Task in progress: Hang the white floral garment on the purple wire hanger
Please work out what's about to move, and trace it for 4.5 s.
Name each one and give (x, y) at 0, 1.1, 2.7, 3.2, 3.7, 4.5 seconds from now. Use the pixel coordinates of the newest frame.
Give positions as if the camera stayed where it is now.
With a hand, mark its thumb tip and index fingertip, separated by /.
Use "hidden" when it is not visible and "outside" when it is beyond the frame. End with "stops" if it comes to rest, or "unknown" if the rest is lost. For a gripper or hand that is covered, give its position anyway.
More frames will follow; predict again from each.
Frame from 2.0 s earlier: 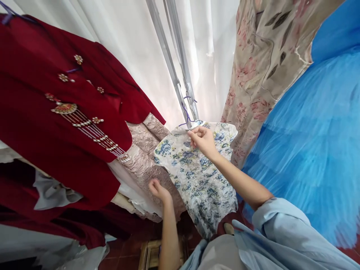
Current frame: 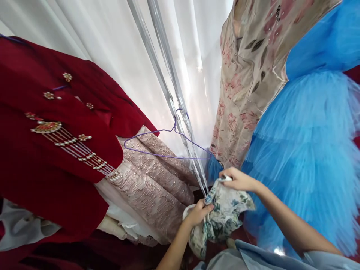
white floral garment: (220, 211) (187, 163) (186, 186) (192, 179) (192, 177) (190, 175)
left hand: (211, 201)/(213, 200) (139, 134)/(140, 129) unknown
right hand: (221, 185)/(224, 186) (202, 143)/(202, 144) (212, 221)/(208, 221) (197, 193)/(198, 193) (197, 188)/(200, 191) (183, 127)/(183, 133)

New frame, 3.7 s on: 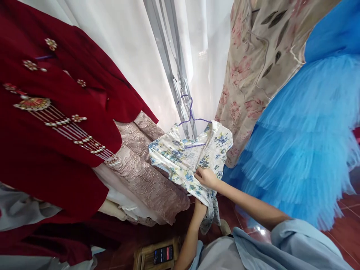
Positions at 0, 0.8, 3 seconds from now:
white floral garment: (191, 165) (191, 162) (233, 193)
left hand: (209, 199)/(208, 191) (202, 192)/(202, 189) (227, 214)/(229, 202)
right hand: (196, 175)/(199, 178) (187, 112)/(187, 118) (237, 133)/(234, 133)

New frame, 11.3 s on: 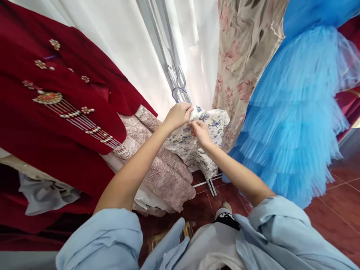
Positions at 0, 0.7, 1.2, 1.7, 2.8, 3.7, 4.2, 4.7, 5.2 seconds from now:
white floral garment: (194, 143) (189, 153) (202, 156) (205, 176) (192, 147) (194, 147) (193, 148) stops
purple wire hanger: (183, 101) (183, 101) (183, 101) (183, 101) (183, 101) (177, 114) (183, 115) (190, 117) (190, 117)
left hand: (191, 108)/(190, 114) (126, 123)/(139, 130) (166, 150)/(174, 156) (188, 175)/(189, 173) (149, 136)/(150, 133) (157, 126)/(158, 129) unknown
right hand: (190, 126)/(192, 130) (191, 167)/(190, 163) (179, 173)/(183, 174) (214, 127)/(214, 128) (194, 119)/(199, 122) (206, 110)/(208, 105) (186, 178)/(181, 148) (216, 198)/(213, 194) (203, 176)/(204, 179)

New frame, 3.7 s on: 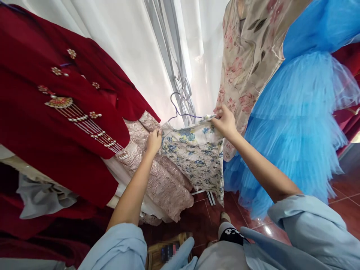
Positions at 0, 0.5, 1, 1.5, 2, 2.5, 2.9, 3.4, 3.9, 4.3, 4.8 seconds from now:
white floral garment: (196, 154) (195, 155) (194, 156) (193, 156) (193, 161) (192, 160) (194, 159) (192, 156) (191, 156) (189, 155) (190, 148)
purple wire hanger: (181, 121) (187, 123) (194, 126) (194, 126) (194, 126) (198, 125) (196, 125) (194, 124) (193, 124) (192, 123) (190, 123)
right hand: (209, 119)/(211, 114) (190, 188)/(185, 156) (216, 207)/(212, 203) (203, 184)/(204, 187) (200, 189)/(204, 192) (228, 122)/(226, 122) unknown

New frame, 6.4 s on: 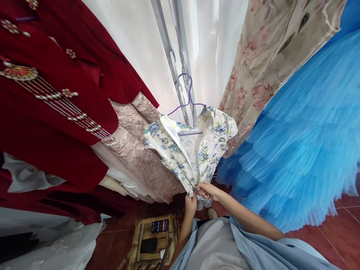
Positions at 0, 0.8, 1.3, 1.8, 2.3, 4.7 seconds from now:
white floral garment: (191, 151) (192, 150) (200, 145) (184, 139) (204, 167) (194, 146)
left hand: (197, 190)/(196, 190) (196, 182)/(191, 179) (196, 110)/(194, 115) (128, 90)/(134, 101) (191, 143)/(192, 147) (148, 135)/(150, 129)
right hand: (197, 188)/(198, 192) (184, 107)/(183, 117) (187, 117)/(186, 127) (192, 165)/(196, 176) (180, 170)/(185, 174) (247, 120)/(235, 117)

